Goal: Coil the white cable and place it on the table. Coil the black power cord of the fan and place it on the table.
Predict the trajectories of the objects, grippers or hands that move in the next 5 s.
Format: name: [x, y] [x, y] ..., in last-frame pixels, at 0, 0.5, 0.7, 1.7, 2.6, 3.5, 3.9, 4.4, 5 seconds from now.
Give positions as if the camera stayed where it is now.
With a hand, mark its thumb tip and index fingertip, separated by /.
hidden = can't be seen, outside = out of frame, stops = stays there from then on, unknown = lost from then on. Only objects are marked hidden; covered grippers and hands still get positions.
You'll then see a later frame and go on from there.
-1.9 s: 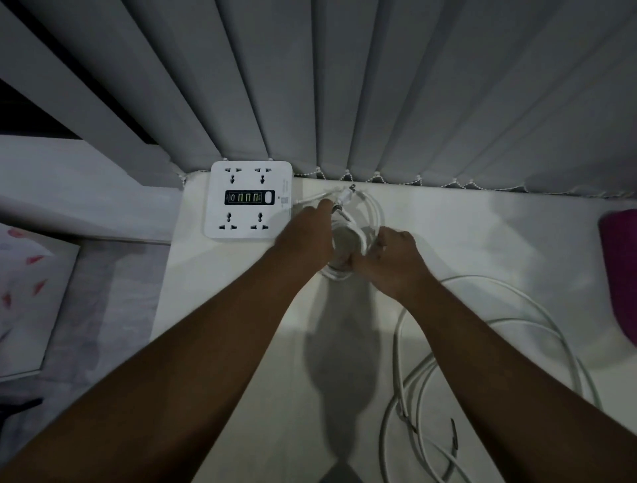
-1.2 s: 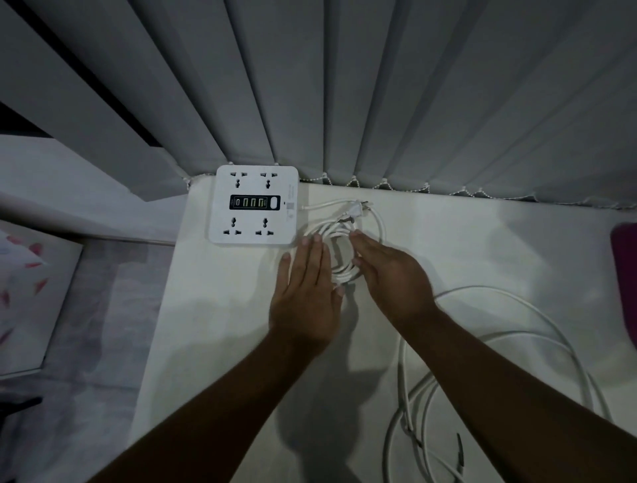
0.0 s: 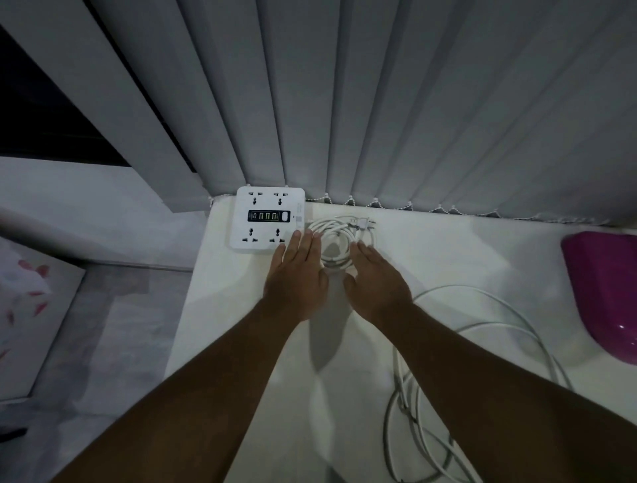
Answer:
left hand: [322, 266]/[316, 233] [333, 286]/[326, 249] [332, 292]/[326, 257] [563, 371]/[525, 321] outside outside outside outside outside
right hand: [349, 274]/[355, 242] [349, 293]/[359, 258] [344, 295]/[354, 260] [581, 374]/[572, 329] outside outside outside outside outside

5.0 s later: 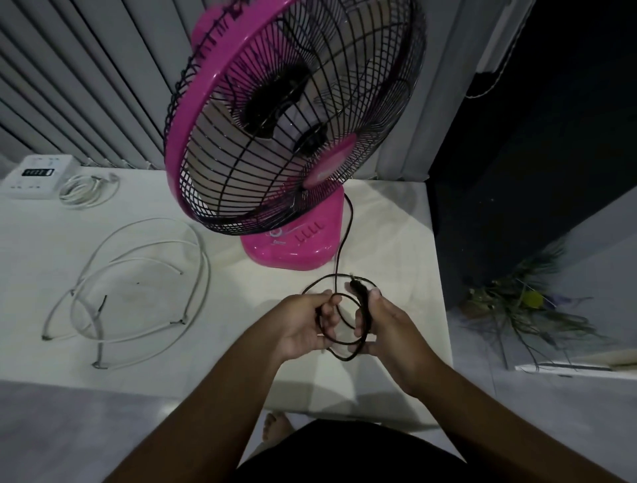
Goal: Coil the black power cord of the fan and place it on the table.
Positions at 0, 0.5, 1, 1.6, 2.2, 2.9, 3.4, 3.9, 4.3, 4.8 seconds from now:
black fan power cord: [341, 315] [335, 320] [331, 318] [332, 319] [324, 314] [330, 335] [337, 343] [333, 322] [338, 318] [337, 315]
left hand: [332, 295]/[341, 302] [326, 291]/[337, 296] [327, 282]/[330, 305] [330, 283]/[342, 312] [333, 305]/[343, 322] [324, 283]/[333, 299] [325, 286]/[329, 313] [307, 276]/[318, 291] [333, 313]/[350, 319] [333, 300]/[344, 314]
right hand: [366, 292]/[345, 304] [350, 307]/[343, 304] [343, 292]/[344, 289] [357, 299]/[344, 291] [360, 287]/[347, 293] [346, 290]/[340, 290] [340, 306]/[332, 308] [357, 297]/[333, 328] [373, 286]/[366, 304] [370, 297]/[354, 289]

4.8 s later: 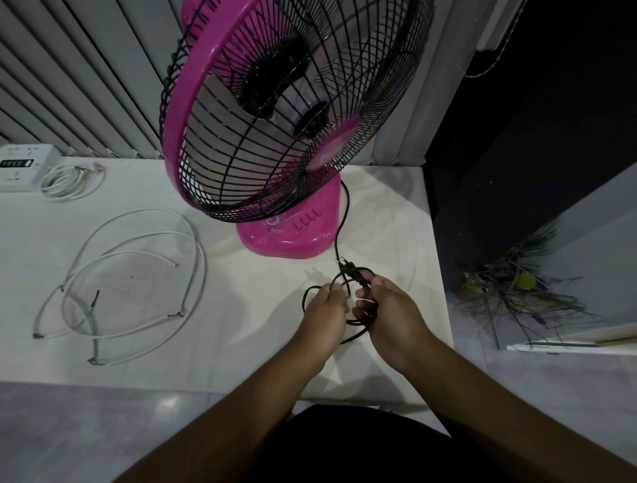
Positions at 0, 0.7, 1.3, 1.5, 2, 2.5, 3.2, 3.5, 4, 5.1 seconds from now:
black fan power cord: [343, 301] [346, 296] [346, 297] [347, 293] [348, 300] [351, 298] [343, 290] [353, 292] [357, 279] [396, 247]
left hand: [336, 287]/[348, 301] [330, 302]/[336, 293] [326, 305]/[330, 304] [324, 289]/[334, 301] [311, 271]/[347, 296] [349, 279]/[350, 303] [319, 264]/[326, 287] [334, 266]/[335, 285] [348, 266]/[355, 276] [396, 257]/[404, 250]
right hand: [373, 282]/[356, 275] [362, 283]/[344, 279] [361, 293]/[343, 271] [356, 288]/[346, 273] [352, 290]/[341, 277] [363, 286]/[361, 276] [350, 283]/[349, 269] [362, 280]/[347, 275] [366, 262]/[359, 260] [415, 236]/[401, 235]

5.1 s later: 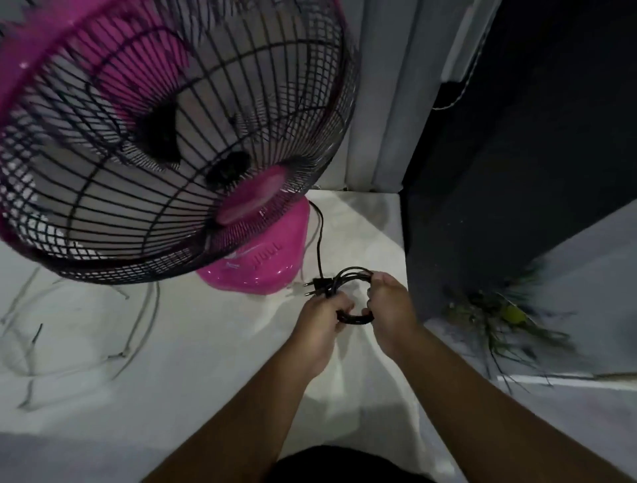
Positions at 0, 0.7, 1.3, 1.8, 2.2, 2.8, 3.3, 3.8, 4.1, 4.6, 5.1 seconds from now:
black fan power cord: [350, 294] [349, 290] [346, 287] [348, 283] [343, 263] [337, 253] [339, 251] [340, 243] [340, 247] [342, 243] [345, 245]
left hand: [349, 307]/[356, 301] [311, 276]/[327, 279] [336, 270]/[342, 280] [351, 265]/[346, 255] [335, 269]/[340, 263] [324, 250]/[331, 245] [329, 251]/[332, 250] [328, 247]/[331, 247] [328, 251]/[330, 252] [332, 237]/[336, 238] [334, 241]/[343, 243]
right hand: [375, 281]/[358, 279] [356, 267]/[345, 265] [345, 252]/[338, 253] [357, 266]/[345, 264] [357, 252]/[345, 241] [379, 244]/[379, 238] [357, 264]/[347, 260] [375, 253]/[367, 247] [363, 246]/[357, 231] [355, 240]/[353, 231] [355, 240]/[348, 252]

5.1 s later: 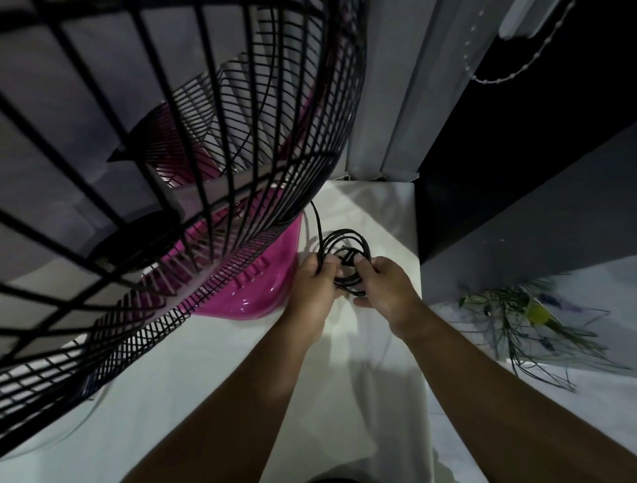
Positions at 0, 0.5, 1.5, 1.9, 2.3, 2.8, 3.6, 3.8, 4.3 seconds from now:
left hand: [332, 256]/[343, 259] [337, 261]/[353, 266] [321, 262]/[329, 264] [314, 245]/[329, 253] [325, 263]/[328, 255] [325, 269]/[316, 245] [345, 281]/[336, 244] stops
right hand: [358, 256]/[349, 270] [357, 252]/[345, 259] [355, 252]/[345, 249] [376, 253]/[366, 248] [368, 246]/[370, 241] [375, 252]/[372, 237] [370, 269]/[381, 235] [363, 281]/[371, 244] [364, 285]/[371, 243]

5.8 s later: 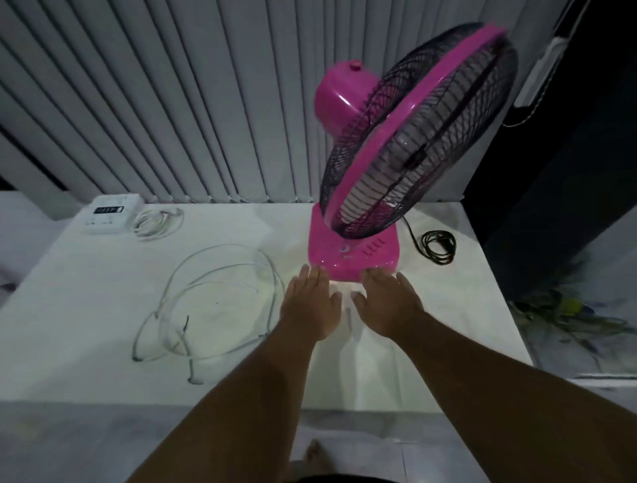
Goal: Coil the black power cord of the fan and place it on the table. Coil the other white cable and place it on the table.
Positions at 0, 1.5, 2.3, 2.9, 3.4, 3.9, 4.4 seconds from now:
long white cable: [214, 309] [214, 309] [200, 300] [190, 289] [182, 295] [180, 296] [190, 302]
left hand: [339, 289]/[323, 264] [161, 302]/[173, 288] [173, 291]/[178, 297] [173, 277]/[193, 288] [157, 279]/[173, 286] [151, 261]/[160, 264] [167, 277]/[167, 265]
right hand: [355, 289]/[364, 266] [230, 299]/[234, 277] [215, 274]/[213, 272] [191, 273]/[195, 273] [188, 250]/[185, 265] [191, 262]/[186, 276] [212, 272]/[206, 279]

